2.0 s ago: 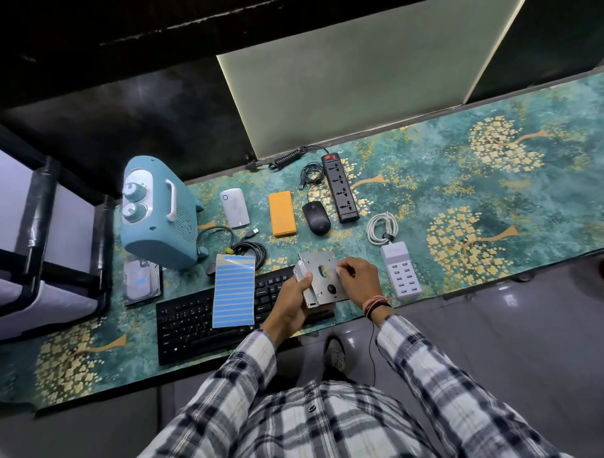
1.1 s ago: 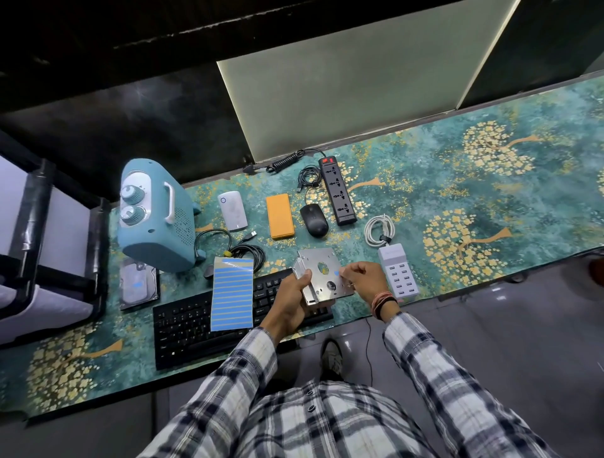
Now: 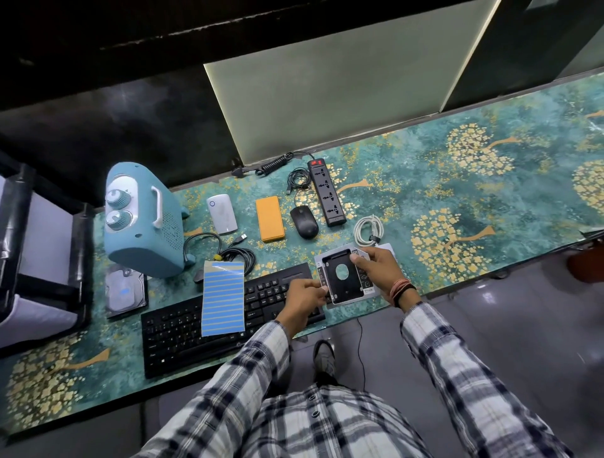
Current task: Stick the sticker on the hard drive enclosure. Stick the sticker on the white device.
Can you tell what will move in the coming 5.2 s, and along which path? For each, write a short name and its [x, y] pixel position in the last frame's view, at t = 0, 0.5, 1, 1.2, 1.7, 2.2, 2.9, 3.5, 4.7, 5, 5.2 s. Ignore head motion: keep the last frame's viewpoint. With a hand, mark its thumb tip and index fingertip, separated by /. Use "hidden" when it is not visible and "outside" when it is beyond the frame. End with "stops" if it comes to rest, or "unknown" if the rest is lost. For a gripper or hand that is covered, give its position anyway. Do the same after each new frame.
blue sticker sheet: [224, 298] [224, 298] [224, 298] [224, 298] [222, 296] [229, 294] [233, 288] [233, 284] [256, 294] stops
left hand: [327, 290]/[325, 289] [327, 297]/[327, 297] [323, 301]/[329, 304] [322, 299]/[326, 298] [227, 284]/[209, 278] [217, 281]/[204, 283] [229, 273]/[236, 258] [224, 276]/[233, 263] [221, 298]/[221, 289] [229, 279]/[224, 278] [224, 245]/[219, 247]
right hand: [349, 257]/[352, 262] [365, 287]/[360, 285] [368, 286]/[366, 289] [365, 281]/[361, 279] [291, 277]/[284, 273] [278, 280]/[274, 277] [233, 256]/[236, 254] [241, 244]/[238, 251] [276, 253]/[283, 256] [275, 256]/[275, 262] [272, 257]/[270, 262]

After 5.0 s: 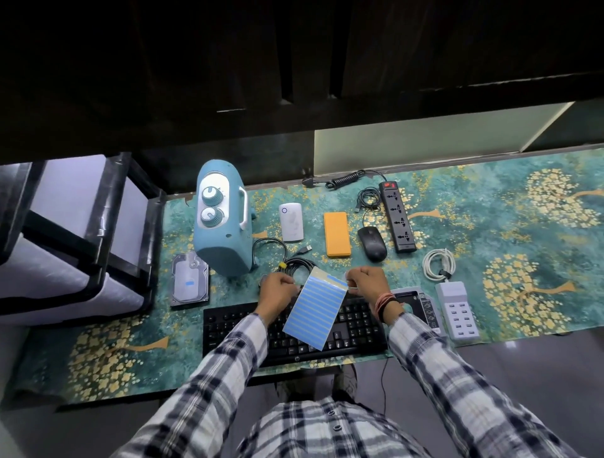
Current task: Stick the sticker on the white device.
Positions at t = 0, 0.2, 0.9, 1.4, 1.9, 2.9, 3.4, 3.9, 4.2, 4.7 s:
blue sticker sheet: [316, 308] [316, 308] [316, 308] [316, 308] [316, 308] [316, 308] [316, 308] [316, 308] [319, 312] [330, 305]
small white device: [291, 222] [291, 222] [297, 221] [318, 253] [316, 256] [308, 243] [296, 227] stops
small blue sticker: hidden hidden hidden hidden hidden [312, 248] [300, 231] stops
left hand: [296, 290]/[293, 289] [295, 255]/[292, 257] [295, 236]/[294, 235] [315, 270]/[316, 271] [312, 272]/[313, 273] [301, 261]/[304, 259] [293, 244]/[291, 240] [299, 247]/[298, 254] [317, 287]/[309, 277] [329, 285]/[339, 281]
right hand: [349, 277]/[349, 283] [347, 277]/[345, 282] [353, 279]/[350, 283] [332, 248]/[329, 245] [328, 261]/[323, 258] [341, 266]/[346, 262] [376, 294]/[376, 291] [368, 296]/[367, 294] [361, 292]/[360, 291] [343, 277]/[341, 273]

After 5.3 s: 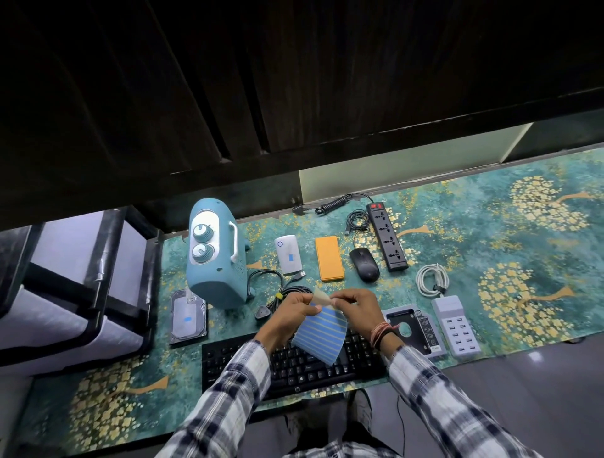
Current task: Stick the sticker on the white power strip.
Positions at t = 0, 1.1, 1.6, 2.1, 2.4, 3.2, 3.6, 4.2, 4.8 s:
blue sticker sheet: [322, 328] [309, 333] stops
small blue sticker: hidden [395, 312] [372, 316] hidden hidden hidden hidden hidden hidden
left hand: [319, 309]/[329, 308] [398, 317]/[398, 317] [372, 318]/[367, 318] [322, 303]/[321, 305] [288, 305]/[291, 307] [292, 317]/[300, 314] [303, 308]/[300, 311] [368, 323]/[371, 327] [454, 343]/[453, 341]
right hand: [335, 301]/[330, 299] [399, 310]/[397, 308] [375, 312]/[375, 310] [398, 303]/[398, 302] [394, 317]/[393, 316] [386, 319]/[385, 318] [387, 316]/[386, 316] [422, 320]/[422, 319] [484, 325]/[473, 341]

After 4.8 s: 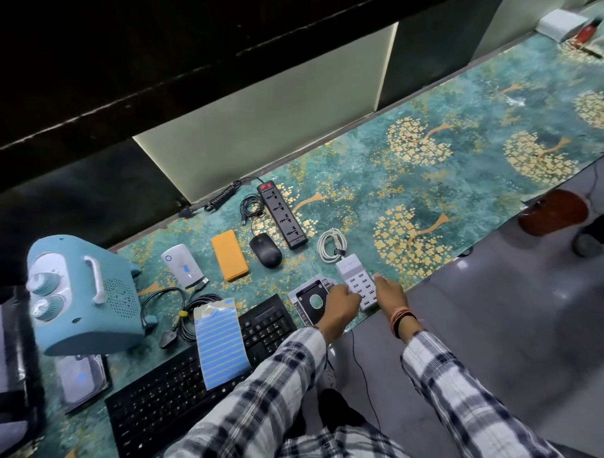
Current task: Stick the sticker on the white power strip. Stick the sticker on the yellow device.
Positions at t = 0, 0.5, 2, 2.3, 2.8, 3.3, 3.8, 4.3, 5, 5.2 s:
white USB power strip: [358, 280] [358, 281] [342, 273] [342, 274] [343, 274] [360, 271] [366, 277] stops
left hand: [354, 302]/[352, 301] [361, 282]/[360, 288] [332, 270]/[340, 276] [331, 272]/[339, 277] [334, 271]/[340, 277] [352, 264]/[362, 276] [358, 271]/[368, 283] [350, 269]/[357, 285] [216, 315]/[197, 325] [205, 330]/[193, 326]
right hand: [378, 275]/[371, 293] [392, 257]/[376, 278] [350, 270]/[347, 270] [353, 272]/[347, 272] [357, 270]/[349, 274] [365, 270]/[364, 269] [380, 287]/[371, 283] [374, 280]/[371, 273] [256, 301]/[253, 300] [253, 306]/[250, 305]

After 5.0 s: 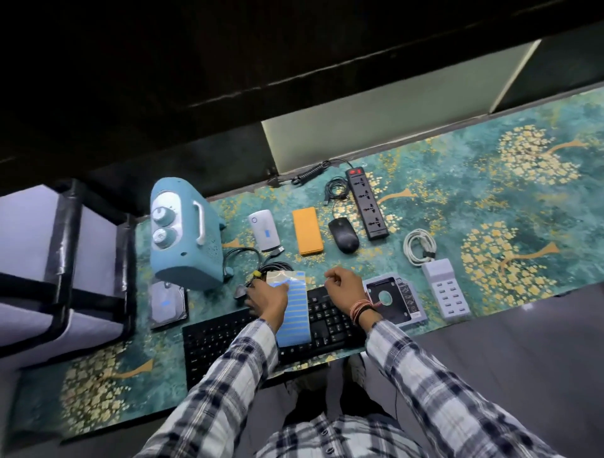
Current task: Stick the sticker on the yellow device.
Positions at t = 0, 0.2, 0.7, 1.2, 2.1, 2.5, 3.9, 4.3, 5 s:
yellow power bank: [308, 230] [308, 230] [308, 230] [308, 230] [308, 230] [307, 228] [307, 254] stops
left hand: [288, 282]/[268, 287] [275, 293]/[265, 287] [290, 291]/[282, 290] [293, 285]/[303, 291] [297, 266]/[289, 263] [327, 245]/[302, 232] [297, 263]/[310, 264] [297, 264]/[308, 265] [293, 263]/[306, 262]
right hand: [330, 280]/[326, 278] [326, 284]/[322, 282] [311, 284]/[308, 281] [302, 287]/[305, 282] [330, 267]/[327, 267] [351, 258]/[350, 259] [314, 257]/[311, 256] [312, 258]/[310, 257] [315, 258]/[305, 259]

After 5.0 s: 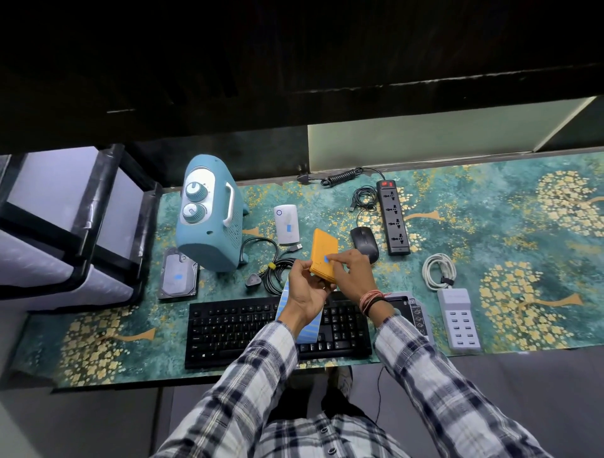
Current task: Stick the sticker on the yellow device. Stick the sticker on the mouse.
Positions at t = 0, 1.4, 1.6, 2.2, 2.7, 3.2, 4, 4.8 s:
blue sticker sheet: [297, 311] [297, 311] [297, 311] [297, 311] [302, 310] [307, 303] [300, 301] [303, 290]
yellow power bank: [325, 255] [326, 238] stops
left hand: [312, 263]/[324, 264] [322, 253]/[321, 250] [323, 255]/[320, 255] [320, 255]/[309, 260] [299, 291]/[286, 295] [313, 294]/[313, 286] [305, 296]/[306, 284] [354, 262]/[355, 246]
right hand: [335, 262]/[324, 261] [359, 271]/[358, 271] [365, 278]/[364, 275] [359, 283]/[358, 281] [337, 286]/[334, 286] [325, 282]/[328, 274] [325, 269]/[322, 272] [388, 256]/[389, 257]

